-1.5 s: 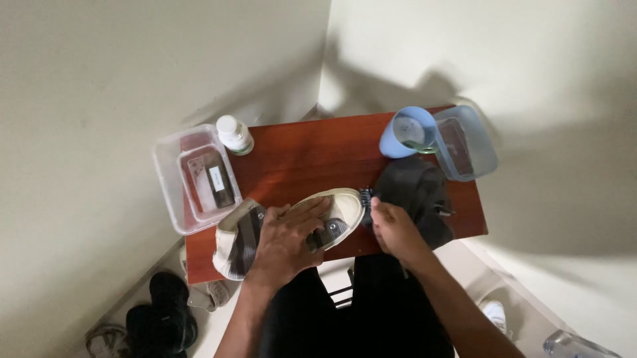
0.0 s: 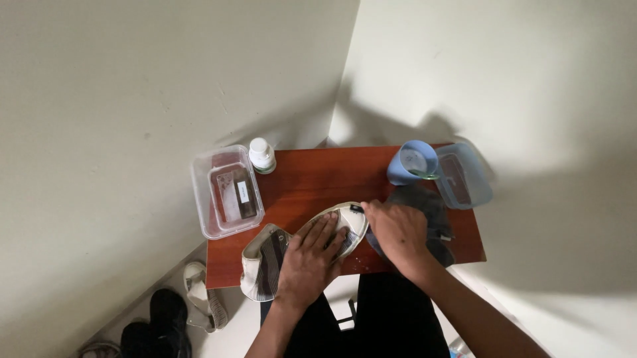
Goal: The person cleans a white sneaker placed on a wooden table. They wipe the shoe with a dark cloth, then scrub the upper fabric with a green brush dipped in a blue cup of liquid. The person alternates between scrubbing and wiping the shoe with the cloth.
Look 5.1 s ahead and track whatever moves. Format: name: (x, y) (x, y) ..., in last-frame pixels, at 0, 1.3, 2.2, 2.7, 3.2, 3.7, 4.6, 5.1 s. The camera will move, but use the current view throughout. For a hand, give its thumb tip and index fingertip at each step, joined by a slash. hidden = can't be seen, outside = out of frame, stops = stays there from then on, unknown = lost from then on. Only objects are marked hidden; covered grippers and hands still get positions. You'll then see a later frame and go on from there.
white and grey striped high-top sneaker: (299, 249) (300, 252) (305, 247) (314, 252) (314, 252) (314, 252) (314, 252) (297, 254)
dark grey cloth: (420, 217) (420, 217) (420, 217) (420, 217) (420, 217) (421, 229) (364, 227) (366, 225)
black toothbrush: (370, 211) (377, 217) (406, 237) (440, 202) (450, 156) (434, 158) (447, 155) (447, 155)
left hand: (344, 256)/(343, 227) (344, 261)/(346, 228) (343, 258)/(343, 229) (383, 269)/(380, 246) (412, 254)/(408, 231) (407, 244)/(400, 224) (339, 252)/(328, 228) (351, 268)/(344, 213)
right hand: (366, 207)/(381, 220) (383, 202)/(394, 220) (398, 245)/(402, 237) (444, 215)/(436, 195) (443, 166)/(433, 161) (442, 158)/(429, 146) (347, 244)/(359, 202) (350, 263)/(354, 208)

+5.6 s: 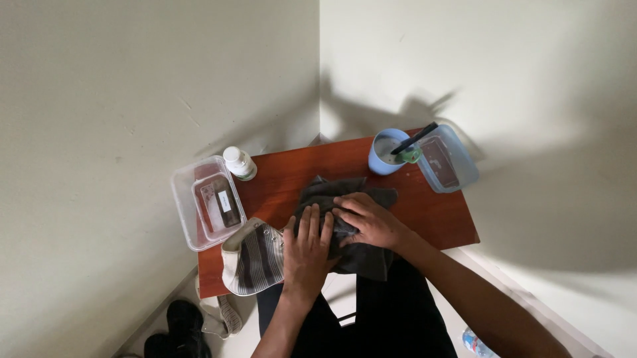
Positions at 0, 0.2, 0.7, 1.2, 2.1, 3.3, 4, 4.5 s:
white and grey striped high-top sneaker: (269, 254) (272, 253) (281, 240) (281, 242) (278, 251) (287, 262) (283, 260) (274, 273)
dark grey cloth: (345, 222) (347, 224) (387, 238) (364, 245) (463, 219) (402, 224) stops
left hand: (339, 256)/(326, 212) (343, 247)/(330, 216) (375, 276)/(362, 247) (315, 259)/(324, 227) (336, 245)/(321, 221) (253, 279)/(246, 275) (251, 273)/(252, 278) (257, 275)/(262, 275)
right hand: (343, 244)/(335, 213) (350, 228)/(341, 216) (396, 243)/(399, 222) (369, 273)/(370, 262) (457, 234)/(457, 210) (350, 243)/(348, 223) (276, 282)/(264, 256) (320, 286)/(321, 289)

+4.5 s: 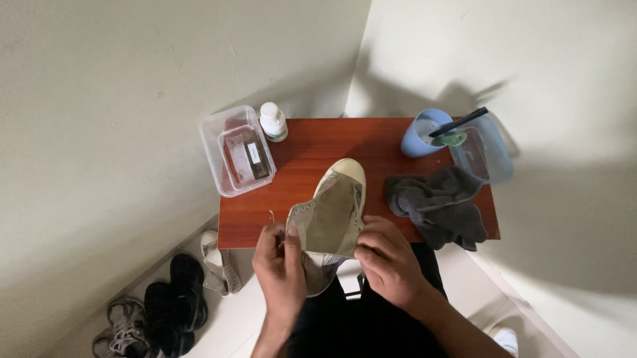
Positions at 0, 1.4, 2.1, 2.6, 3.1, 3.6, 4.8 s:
white and grey striped high-top sneaker: (326, 227) (357, 214) (347, 204) (339, 206) (336, 204) (337, 200) (350, 214)
green scrub brush: (450, 139) (450, 139) (450, 139) (450, 139) (450, 139) (450, 139) (474, 141)
left hand: (294, 232)/(297, 234) (343, 217)/(326, 193) (341, 198)/(336, 194) (339, 181)/(328, 182) (352, 206)/(318, 178) (352, 208)/(315, 172) (432, 161)/(437, 142)
right hand: (354, 253)/(357, 255) (386, 192)/(379, 193) (370, 161)/(368, 166) (364, 161)/(366, 169) (356, 162)/(371, 165) (362, 175)/(366, 144) (476, 152)/(478, 151)

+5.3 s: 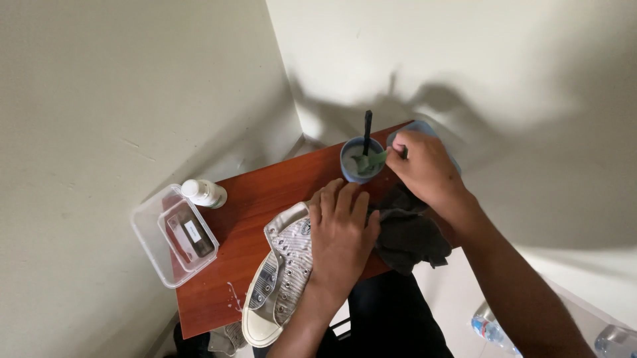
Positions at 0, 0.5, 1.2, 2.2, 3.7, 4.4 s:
green scrub brush: (376, 159) (384, 170) (377, 171) (418, 166) (425, 186) (410, 212)
left hand: (377, 211)/(367, 192) (385, 217)/(376, 201) (384, 216)/(375, 193) (406, 208)/(400, 195) (409, 207)/(407, 189) (334, 280)/(332, 260)
right hand: (390, 150)/(407, 161) (421, 172)/(424, 183) (395, 187)/(393, 183) (441, 190)/(434, 178) (453, 199)/(438, 189) (436, 225)/(422, 218)

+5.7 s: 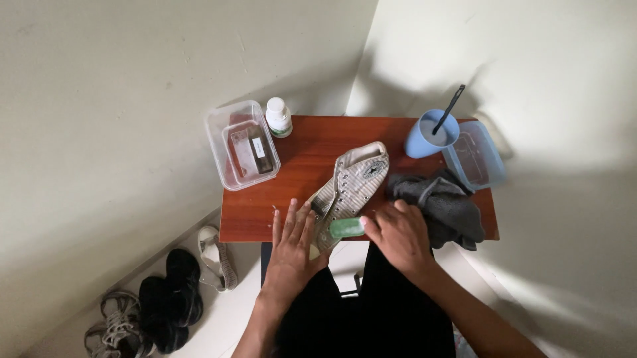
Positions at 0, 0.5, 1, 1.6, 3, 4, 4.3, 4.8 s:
green scrub brush: (358, 227) (343, 235) (357, 228) (364, 218) (355, 226) (364, 219) (369, 213) (355, 218)
left hand: (333, 249)/(312, 212) (338, 242)/(317, 210) (340, 245)/(321, 208) (338, 245)/(320, 211) (345, 255)/(324, 210) (341, 244)/(319, 212) stops
right hand: (364, 218)/(381, 228) (343, 228)/(363, 235) (358, 220)/(380, 226) (373, 206)/(389, 215) (360, 214)/(379, 223) (369, 206)/(388, 216) (374, 202)/(394, 209) (359, 206)/(378, 214)

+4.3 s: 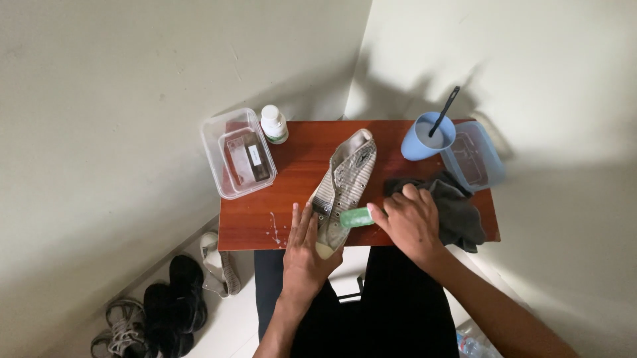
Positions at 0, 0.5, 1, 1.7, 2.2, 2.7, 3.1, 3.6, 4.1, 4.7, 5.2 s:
green scrub brush: (366, 216) (353, 221) (350, 216) (352, 212) (364, 203) (361, 212) (364, 211) (370, 208) (354, 211) (355, 219) (352, 226)
left hand: (340, 248)/(317, 216) (337, 250)/(317, 216) (326, 239)/(311, 217) (326, 240)/(310, 215) (328, 240)/(312, 214) (326, 237)/(310, 215) (328, 238)/(312, 215) (328, 240)/(312, 217) (331, 239)/(313, 216) (339, 245)/(311, 212) (341, 246)/(313, 214)
right hand: (371, 204)/(391, 210) (356, 209)/(375, 216) (352, 203)/(372, 212) (355, 198)/(376, 211) (370, 191)/(390, 204) (369, 200)/(387, 211) (371, 200)/(388, 211) (376, 196)/(392, 206) (360, 198)/(378, 212) (362, 204)/(379, 222) (357, 213)/(378, 228)

